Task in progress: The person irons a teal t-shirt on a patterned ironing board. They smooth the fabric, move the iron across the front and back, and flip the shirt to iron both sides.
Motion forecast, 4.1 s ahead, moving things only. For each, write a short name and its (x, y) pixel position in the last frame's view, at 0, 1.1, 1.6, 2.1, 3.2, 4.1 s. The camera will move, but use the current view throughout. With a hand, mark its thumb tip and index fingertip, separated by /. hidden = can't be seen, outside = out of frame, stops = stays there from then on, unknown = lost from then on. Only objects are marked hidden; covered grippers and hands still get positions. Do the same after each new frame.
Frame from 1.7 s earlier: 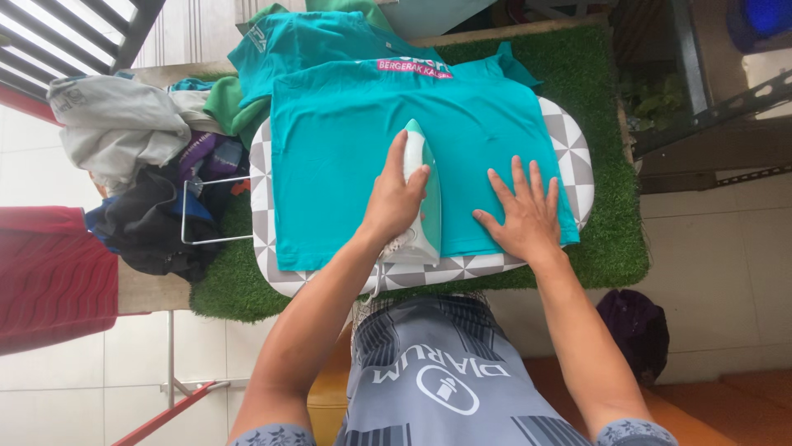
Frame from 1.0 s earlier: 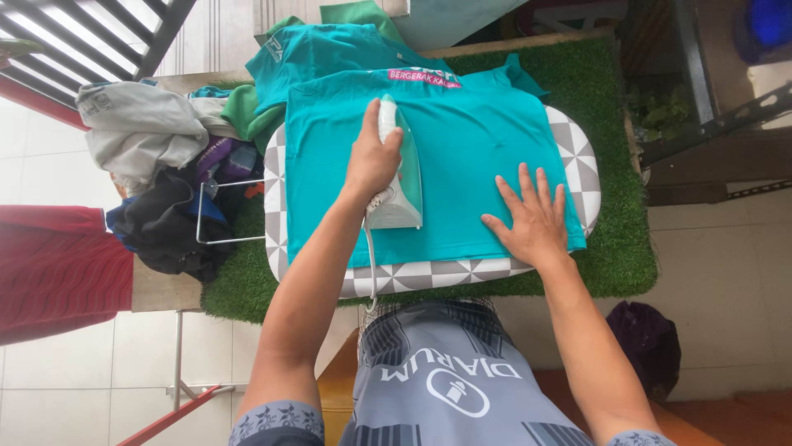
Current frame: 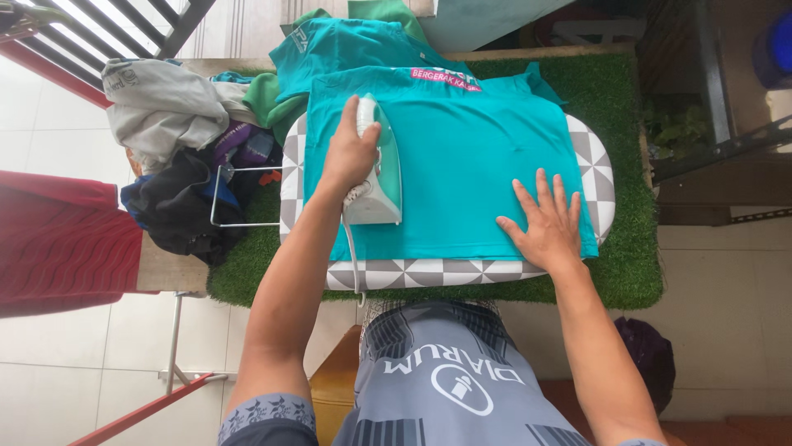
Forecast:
white and mint iron: (372, 165) (333, 178) (328, 190) (359, 209) (395, 234) (422, 211)
left hand: (378, 129)/(357, 97) (326, 141)/(302, 110) (324, 162)/(305, 129) (361, 178)/(339, 142) (405, 220)/(403, 168) (410, 202)/(419, 189)
right hand: (498, 222)/(516, 182) (499, 221)/(518, 183) (500, 220)/(518, 182) (500, 221)/(517, 181) (503, 224)/(519, 185) (574, 227)/(596, 214)

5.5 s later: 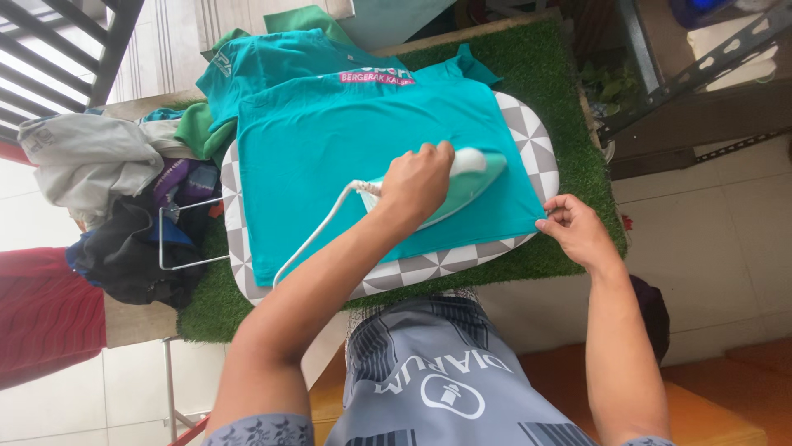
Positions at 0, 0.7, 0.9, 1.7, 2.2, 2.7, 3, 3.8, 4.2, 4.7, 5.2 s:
white and mint iron: (443, 188) (413, 183) (396, 187) (374, 232) (312, 228) (339, 224) (393, 201) (438, 196) (450, 185) (441, 162) (458, 181)
left hand: (437, 172)/(439, 163) (401, 170)/(402, 155) (380, 174)/(383, 158) (362, 216)/(371, 204) (293, 223)/(295, 208) (321, 211)/(323, 201) (379, 188)/(385, 177) (433, 181)/(434, 172) (444, 174)/(444, 166) (434, 146)/(434, 141) (449, 168)/(453, 158)
right hand: (539, 224)/(544, 211) (537, 226)/(542, 212) (537, 225)/(541, 211) (538, 226)/(542, 211) (541, 226)/(544, 212) (543, 227)/(547, 212) (543, 228)/(546, 213) (546, 168)/(549, 165) (483, 102)/(496, 103) (488, 94)/(493, 101) (502, 90)/(497, 93)

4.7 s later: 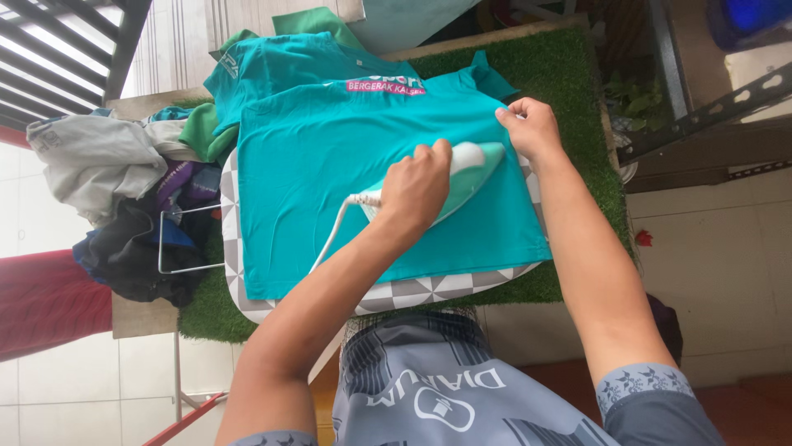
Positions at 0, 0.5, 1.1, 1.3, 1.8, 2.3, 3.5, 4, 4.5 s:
white and mint iron: (441, 187) (457, 207) (341, 261) (292, 273) (242, 247) (326, 222) (400, 200) (419, 190) (426, 179)
teal t-shirt: (381, 161) (383, 166) (380, 172) (381, 172) (370, 174) (370, 174) (371, 168) (365, 166) (364, 161)
left hand: (435, 170)/(434, 165) (448, 193)/(453, 184) (322, 260)/(329, 246) (267, 277)/(269, 259) (252, 263)/(238, 239) (337, 211)/(322, 203) (398, 160)/(391, 178) (415, 151)/(408, 171) (431, 139)/(422, 163)
right hand: (498, 111)/(503, 118) (513, 108)/(508, 110) (506, 123)/(511, 113) (506, 122)/(512, 114) (455, 183)/(459, 164) (406, 252)/(427, 203) (472, 83)/(479, 65) (474, 96)/(480, 80) (473, 100)/(478, 85)

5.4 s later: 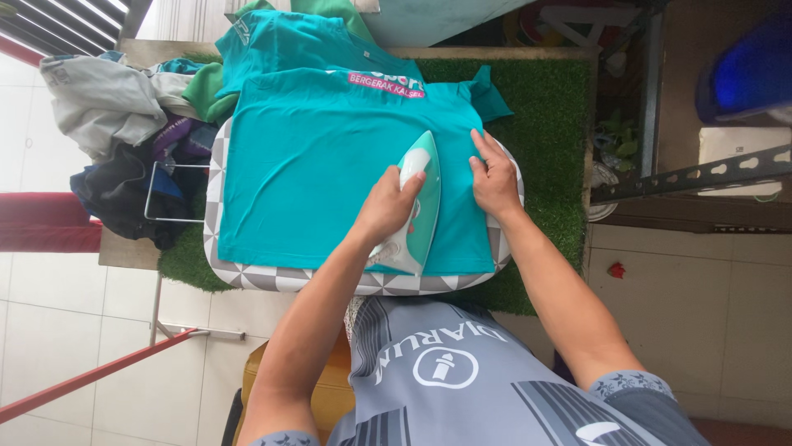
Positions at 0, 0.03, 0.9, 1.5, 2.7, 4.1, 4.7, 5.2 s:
white and mint iron: (411, 207) (409, 203) (434, 237) (453, 235) (330, 195) (302, 193) stops
teal t-shirt: (359, 164) (359, 164) (353, 174) (353, 166) (367, 167) (335, 172) (336, 162) (362, 161)
left hand: (424, 171)/(412, 183) (425, 167)/(413, 179) (450, 203)/(437, 209) (471, 207)/(460, 220) (333, 159)/(324, 171) (247, 239)/(243, 237) (244, 211)/(244, 210) (258, 129)/(249, 131)
right hand: (472, 159)/(474, 130) (472, 160)/(474, 130) (476, 271)/(485, 233) (484, 132)/(492, 140) (476, 122)/(486, 110) (294, 192)/(306, 173) (296, 203)/(308, 187) (297, 208)/(311, 187)

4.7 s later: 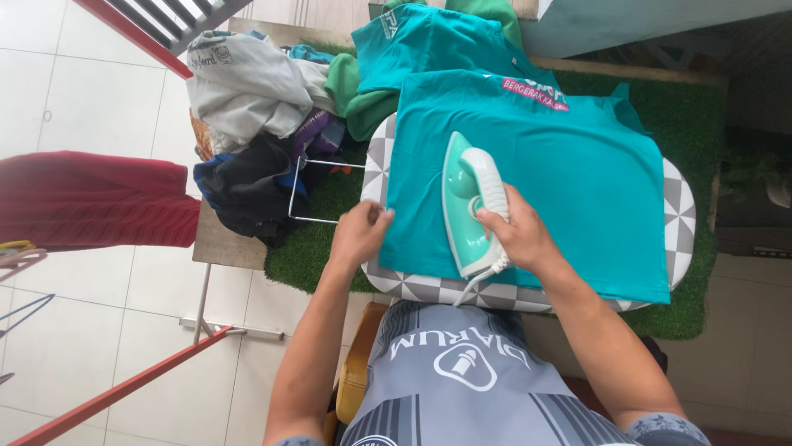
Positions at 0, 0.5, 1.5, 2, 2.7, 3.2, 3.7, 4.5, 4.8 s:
white and mint iron: (474, 206) (482, 207) (429, 193) (414, 202) (408, 227) (403, 222) (410, 216) (417, 228) (417, 194)
left hand: (389, 214)/(380, 212) (404, 128)/(393, 129) (388, 235)/(379, 234) (377, 248)/(375, 246) (349, 259)/(344, 247) (433, 266)/(412, 212) (428, 237)/(398, 191) (423, 232)/(400, 186) (419, 191)/(398, 145)
right hand: (480, 212)/(483, 195) (483, 218)/(486, 196) (425, 197)/(432, 175) (407, 204)/(416, 181) (399, 228)/(412, 202) (507, 226)/(505, 212) (615, 270)/(638, 255) (608, 265)/(654, 249) (610, 267)/(657, 252)

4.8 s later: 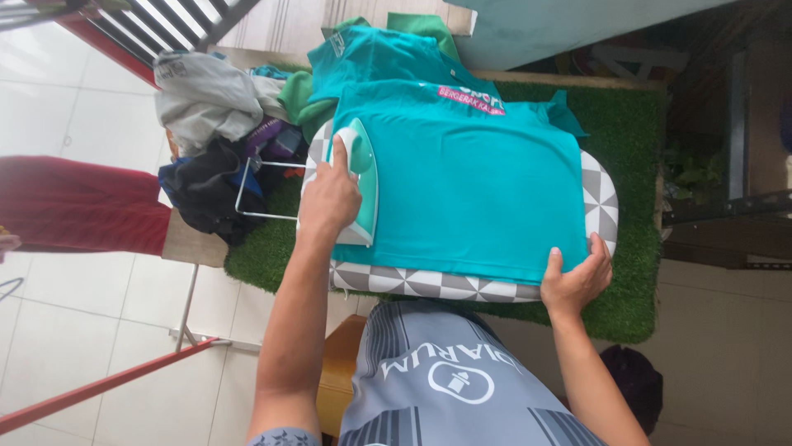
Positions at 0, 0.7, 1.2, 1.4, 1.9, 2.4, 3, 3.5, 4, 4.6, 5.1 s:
white and mint iron: (354, 183) (400, 211) (378, 219) (388, 224) (430, 216) (439, 212) (436, 190) (454, 194) (484, 189) (520, 175) (543, 179)
left hand: (355, 180)/(334, 139) (406, 211)/(393, 166) (376, 221)/(359, 172) (390, 230)/(375, 183) (440, 220)/(429, 174) (449, 211)/(434, 162) (445, 185)/(437, 141) (470, 191)/(459, 143) (496, 188)/(495, 138) (539, 166)/(531, 117) (571, 165)/(556, 121)
right hand: (553, 252)/(594, 234) (553, 252)/(595, 233) (559, 249)/(600, 230) (576, 225)/(604, 210) (566, 134)/(575, 143) (582, 126)/(578, 131) (575, 146)/(576, 142) (580, 141)/(576, 132) (574, 242)/(586, 240) (574, 260)/(580, 258) (578, 256)/(580, 257)

